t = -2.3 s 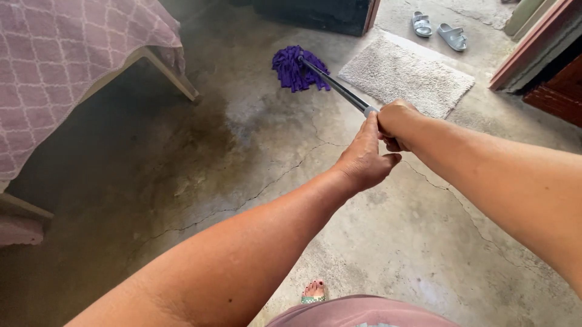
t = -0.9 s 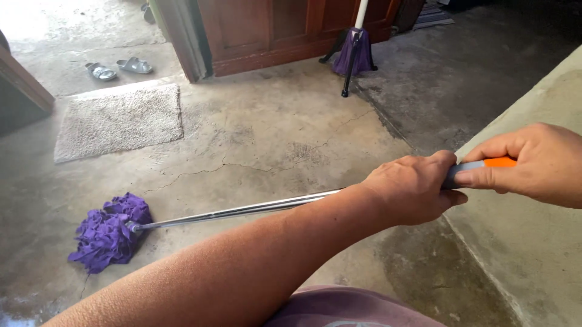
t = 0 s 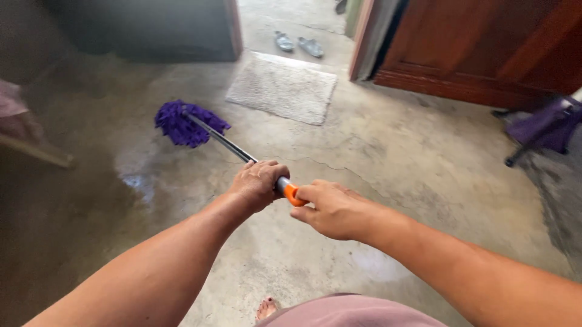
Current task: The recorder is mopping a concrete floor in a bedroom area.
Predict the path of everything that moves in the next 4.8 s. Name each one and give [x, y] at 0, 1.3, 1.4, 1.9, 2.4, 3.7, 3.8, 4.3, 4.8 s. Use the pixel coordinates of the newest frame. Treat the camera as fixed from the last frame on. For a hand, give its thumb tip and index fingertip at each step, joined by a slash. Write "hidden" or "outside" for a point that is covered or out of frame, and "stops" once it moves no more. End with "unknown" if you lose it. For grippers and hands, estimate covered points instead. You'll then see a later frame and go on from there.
purple mop with metal handle: [226, 143] [360, 192] [381, 205] [386, 214] [231, 169] [261, 142] [295, 146] [332, 155] [199, 147]
left hand: [285, 194]/[283, 181] [524, 283]/[477, 253] [573, 300]/[515, 265] outside/[527, 253] [319, 201]/[312, 192] [376, 176]/[355, 168] [423, 174]/[400, 167] [484, 156]/[477, 134] [302, 161]/[290, 155]
right hand: [294, 212]/[299, 205] [562, 272]/[574, 299] outside outside [334, 200]/[340, 192] [400, 167]/[382, 158] [458, 167]/[435, 155] [531, 131]/[522, 129] [316, 142]/[322, 142]

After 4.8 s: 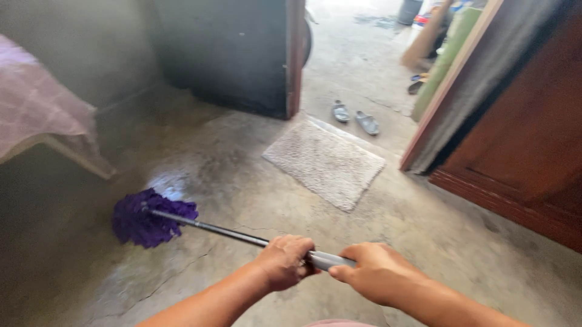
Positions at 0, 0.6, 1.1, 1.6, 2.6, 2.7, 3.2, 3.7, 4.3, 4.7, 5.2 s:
purple mop with metal handle: [216, 230] [117, 206] [192, 218] [315, 271] [181, 227] [163, 223] [99, 207] [178, 211] [289, 264] [317, 266] [173, 234]
left hand: [317, 272]/[308, 258] [204, 242]/[202, 225] [283, 255]/[289, 228] outside/[505, 312] [265, 265]/[259, 253] [241, 258]/[234, 249] [181, 242]/[183, 211] [279, 237]/[280, 221] outside/[524, 311] [479, 326]/[484, 292] [270, 268]/[264, 254]
right hand: [333, 273]/[342, 269] [193, 239]/[199, 228] [296, 249]/[304, 235] outside/[563, 324] [271, 271]/[278, 257] [242, 263]/[253, 258] [180, 235]/[189, 231] [279, 235]/[286, 228] outside/[561, 319] [514, 310]/[520, 303] [280, 280]/[281, 266]

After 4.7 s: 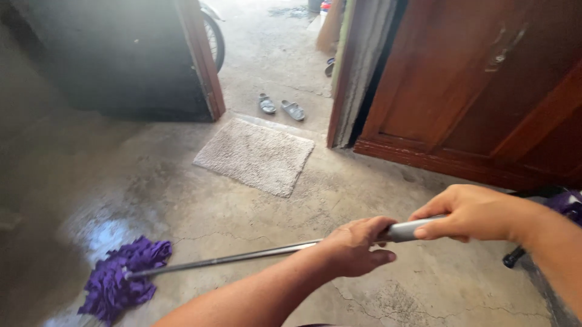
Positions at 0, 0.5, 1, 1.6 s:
purple mop with metal handle: [250, 256] [83, 277] outside [63, 271]
left hand: [395, 260]/[395, 229] [210, 274]/[201, 262] [110, 283]/[102, 270] [214, 253]/[192, 252]
right hand: [416, 236]/[424, 229] [212, 283]/[215, 268] [117, 282]/[116, 280] [202, 244]/[198, 247]

